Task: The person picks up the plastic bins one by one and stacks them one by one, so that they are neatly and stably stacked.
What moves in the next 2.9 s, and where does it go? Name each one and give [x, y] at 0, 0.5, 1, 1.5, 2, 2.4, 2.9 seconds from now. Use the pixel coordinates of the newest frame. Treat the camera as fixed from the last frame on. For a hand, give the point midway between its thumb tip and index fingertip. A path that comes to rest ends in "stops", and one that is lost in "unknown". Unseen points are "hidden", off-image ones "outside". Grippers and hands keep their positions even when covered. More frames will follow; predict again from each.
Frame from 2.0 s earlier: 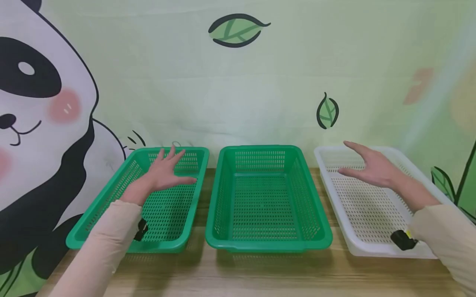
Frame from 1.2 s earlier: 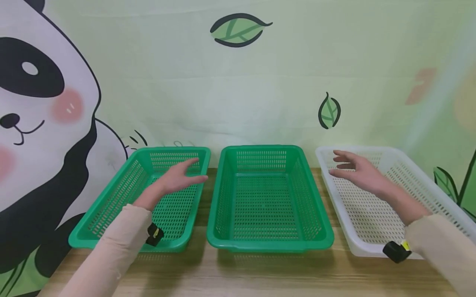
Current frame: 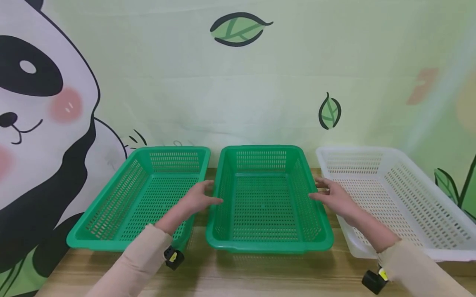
green plastic basket: [265, 200] [265, 200] [265, 202] [261, 199] [254, 192] [244, 189] [233, 181]
left hand: [216, 186] [215, 194] [213, 194] [207, 188] [198, 179] [187, 175] [175, 169]
right hand: [304, 183] [304, 191] [306, 190] [305, 185] [301, 180] [294, 176] [284, 170]

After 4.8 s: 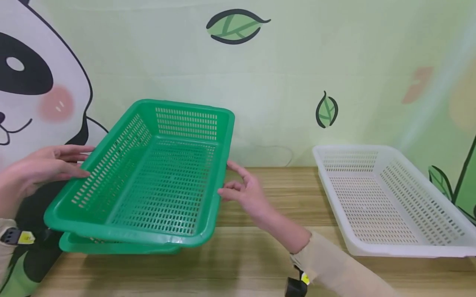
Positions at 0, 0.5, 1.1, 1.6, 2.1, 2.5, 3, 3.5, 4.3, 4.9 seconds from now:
green plastic basket: [158, 172] [141, 174] [134, 178] [141, 185] [143, 189] [145, 191] [147, 194] [147, 196] stops
left hand: [104, 159] [87, 156] [82, 161] [90, 174] [97, 179] [96, 183] [98, 188] [98, 190] stops
right hand: [221, 173] [210, 177] [201, 176] [200, 179] [197, 184] [197, 185] stops

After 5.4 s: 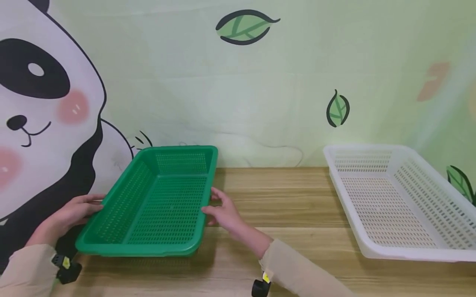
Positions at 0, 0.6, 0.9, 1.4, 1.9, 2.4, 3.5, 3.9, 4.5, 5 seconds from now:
green plastic basket: [161, 200] [170, 200] [176, 199] [185, 198] [190, 197] [196, 197] [204, 196] stops
green plastic basket: [161, 204] [170, 203] [176, 203] [185, 201] [190, 200] [196, 200] [204, 199] [205, 199] hidden hidden
left hand: [114, 198] [123, 195] [129, 194] [138, 193] [145, 191] [151, 190] [159, 189] [159, 189] [173, 166] [209, 157]
right hand: [207, 193] [215, 193] [221, 193] [230, 192] [235, 191] [241, 190] [250, 189] [251, 191] [267, 182] [288, 176]

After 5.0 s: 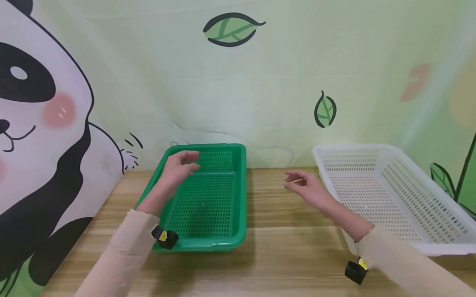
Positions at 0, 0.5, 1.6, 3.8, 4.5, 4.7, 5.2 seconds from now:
white plastic basket: [379, 198] [379, 198] [379, 198] [377, 200] [361, 192] [360, 192] [345, 188]
left hand: [199, 159] [242, 158] [311, 189] [324, 207] [309, 199] [306, 198] [293, 189]
right hand: [278, 176] [300, 168] [387, 168] unknown

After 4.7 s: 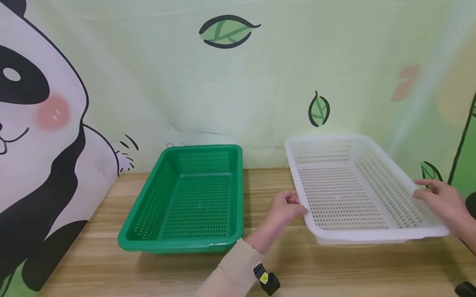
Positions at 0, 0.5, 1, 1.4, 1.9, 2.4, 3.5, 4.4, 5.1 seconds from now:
white plastic basket: [347, 190] [333, 186] [321, 184] [309, 180] [296, 177] [280, 169] [236, 170] [212, 170] [196, 171]
left hand: [296, 198] [283, 189] [265, 184] [250, 182] [234, 179] [217, 168] [173, 170] [151, 175] [133, 177]
right hand: [397, 183] [382, 181] [365, 181] [359, 178] [346, 176] [336, 171] [291, 171] [266, 169] [247, 170]

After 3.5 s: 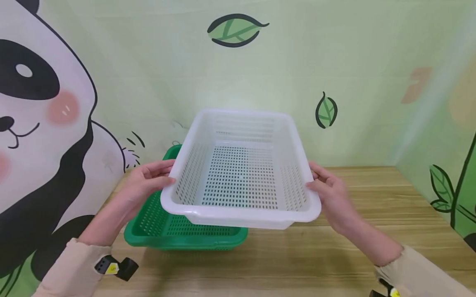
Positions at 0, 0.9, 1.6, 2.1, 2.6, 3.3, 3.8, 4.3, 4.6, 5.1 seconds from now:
white plastic basket: [242, 169] [217, 169] [201, 169] [197, 181] [197, 185] [198, 191] [198, 194] [199, 194] [199, 194] [206, 194]
left hand: [180, 167] [158, 172] [140, 174] [139, 183] [142, 187] [145, 192] [148, 195] [150, 193] [151, 193] [158, 194]
right hand: [297, 171] [272, 168] [253, 169] [246, 179] [245, 184] [243, 188] [243, 193] [244, 191] [243, 192] [251, 193]

